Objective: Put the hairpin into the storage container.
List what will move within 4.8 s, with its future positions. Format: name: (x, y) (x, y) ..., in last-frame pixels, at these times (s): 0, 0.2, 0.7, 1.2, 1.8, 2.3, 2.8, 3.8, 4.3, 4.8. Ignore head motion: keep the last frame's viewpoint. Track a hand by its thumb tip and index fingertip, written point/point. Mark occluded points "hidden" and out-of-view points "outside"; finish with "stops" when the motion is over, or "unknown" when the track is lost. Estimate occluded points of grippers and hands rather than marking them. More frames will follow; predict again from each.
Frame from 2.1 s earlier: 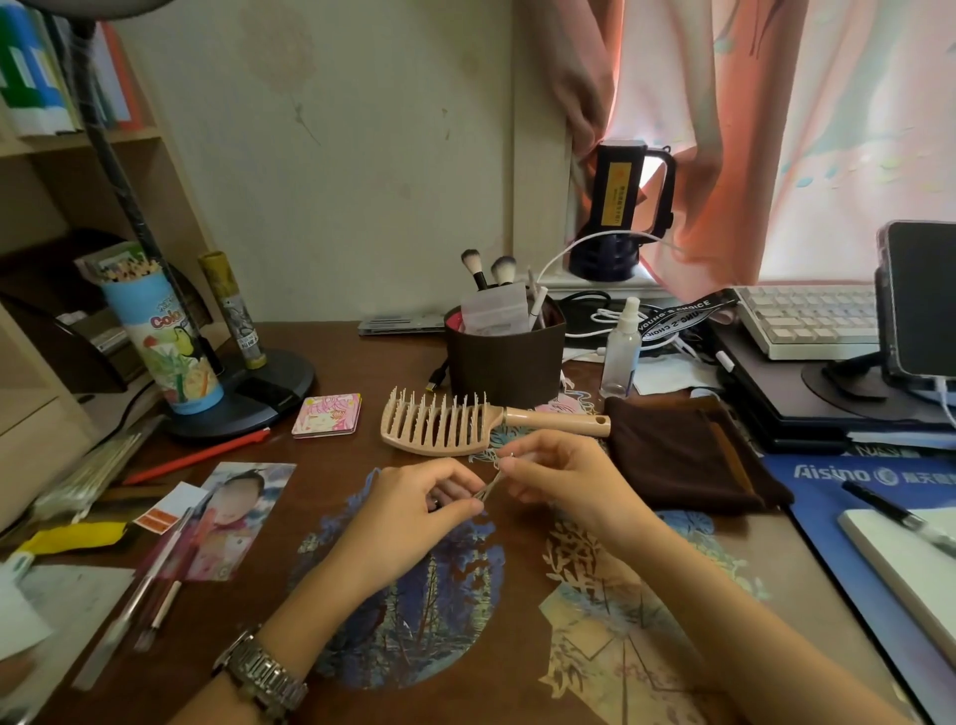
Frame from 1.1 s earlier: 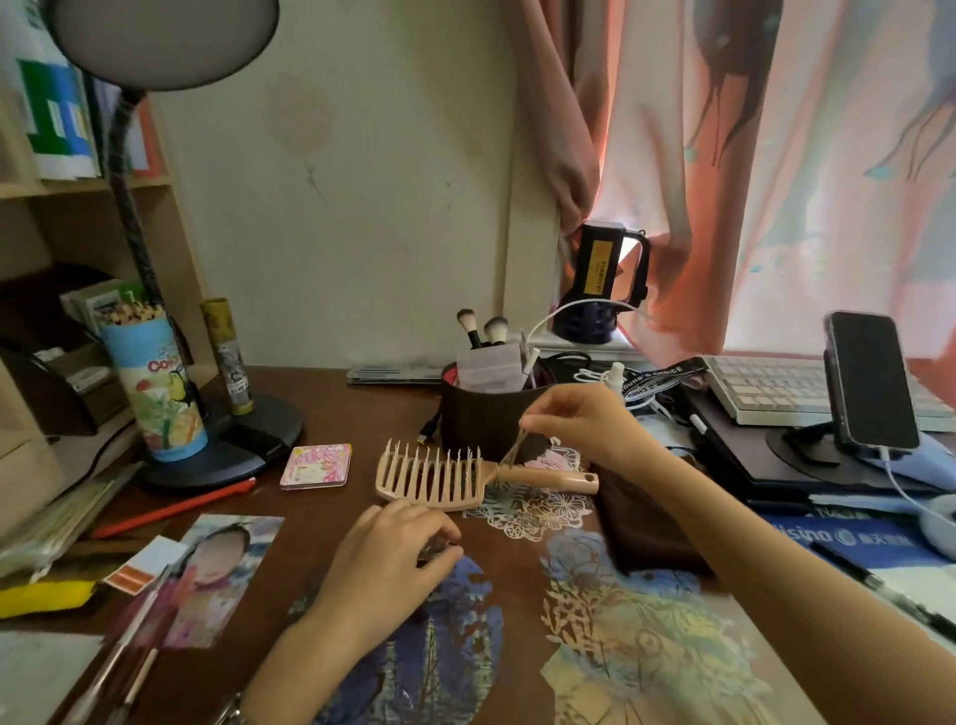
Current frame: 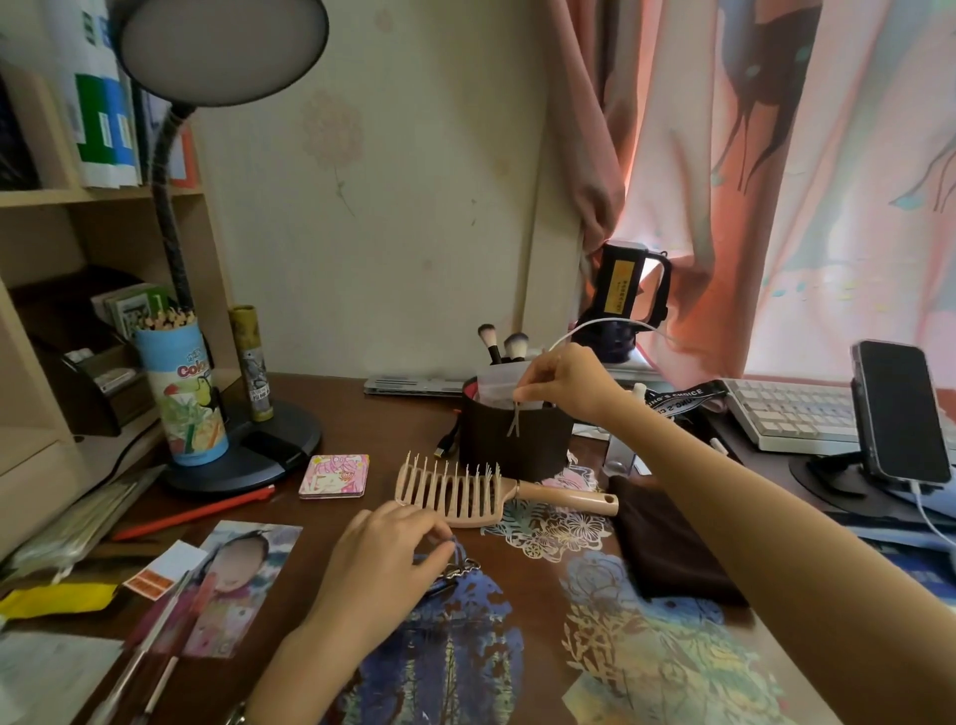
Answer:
B-shaped metal hairpin: (463, 564) (463, 564) (463, 564) (463, 564) (445, 575) (452, 554) (462, 534) (464, 547) (524, 476) (551, 397)
left hand: (461, 533)/(463, 525) (461, 533)/(462, 526) (458, 533)/(459, 528) (438, 526)/(438, 520) (426, 531)/(429, 525) (428, 536)/(430, 530) (461, 528)/(462, 523) (471, 544)/(468, 532) (425, 535)/(424, 527) (434, 532)/(431, 523)
right hand: (516, 390)/(518, 389) (511, 399)/(516, 397) (511, 401)/(515, 397) (509, 423)/(509, 411) (462, 568)/(445, 555) (469, 561)/(467, 553) (460, 546)/(463, 539) (468, 518)/(471, 521) (528, 451)/(530, 454) (556, 375)/(559, 373)

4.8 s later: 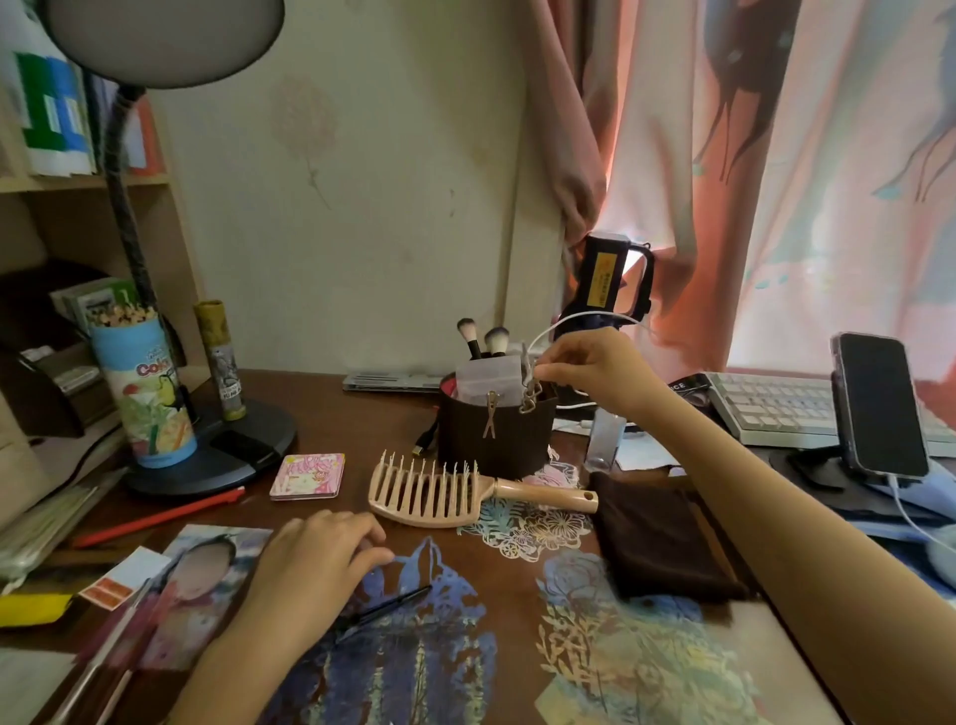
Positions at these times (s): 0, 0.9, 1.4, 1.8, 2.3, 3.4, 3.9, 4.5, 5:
B-shaped metal hairpin: (527, 393) (513, 424) stops
long black hair clip: (385, 607) (385, 607) (385, 607) (385, 607) (367, 615) (471, 536) (464, 536) (471, 545) (524, 495)
left hand: (406, 534)/(404, 524) (403, 529)/(396, 496) (402, 536)/(396, 513) (391, 537)/(384, 521) (382, 540)/(382, 525) (458, 577)/(457, 565) (444, 565)/(444, 552) (454, 573)/(453, 565) (442, 556)/(445, 557)
right hand: (533, 370)/(536, 369) (513, 400)/(515, 398) (512, 406)/(514, 395) (461, 496)/(463, 472) (372, 616)/(368, 595) (458, 549)/(470, 538) (475, 514)/(479, 524) (481, 515)/(489, 529) (535, 461)/(544, 463)

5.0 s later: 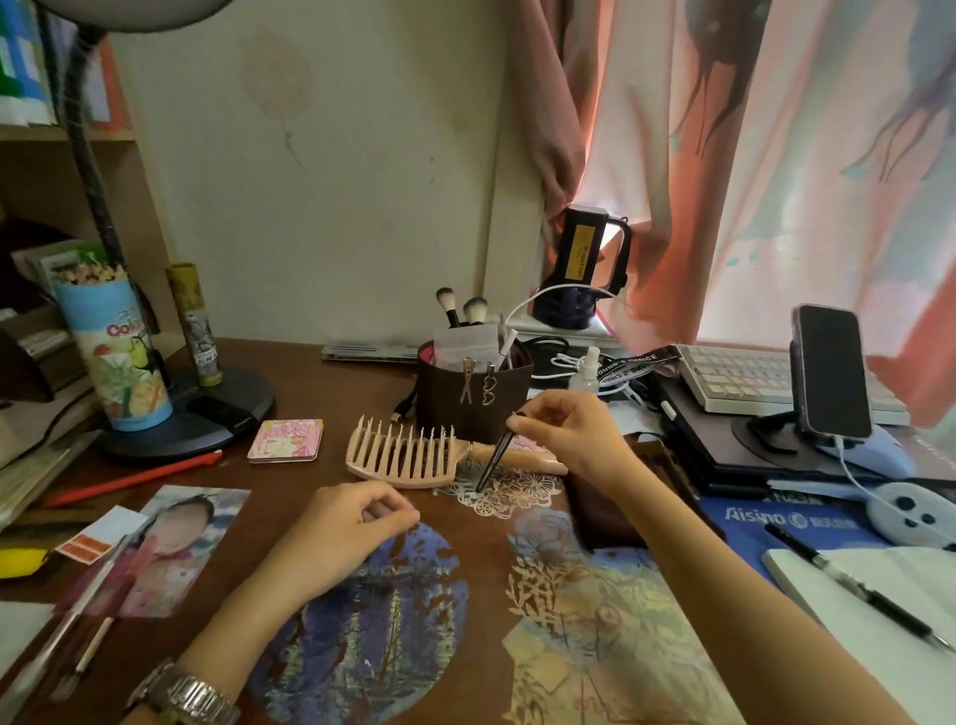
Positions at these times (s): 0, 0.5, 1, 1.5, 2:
long black hair clip: (497, 454) (533, 364) (523, 337) (511, 357) (511, 377)
left hand: (418, 511)/(420, 513) (466, 482)/(462, 484) (485, 507)/(481, 507) stops
right hand: (508, 423)/(518, 425) (546, 339)/(551, 334) (532, 315)/(536, 308) (515, 354)/(515, 348) (513, 366)/(515, 360)

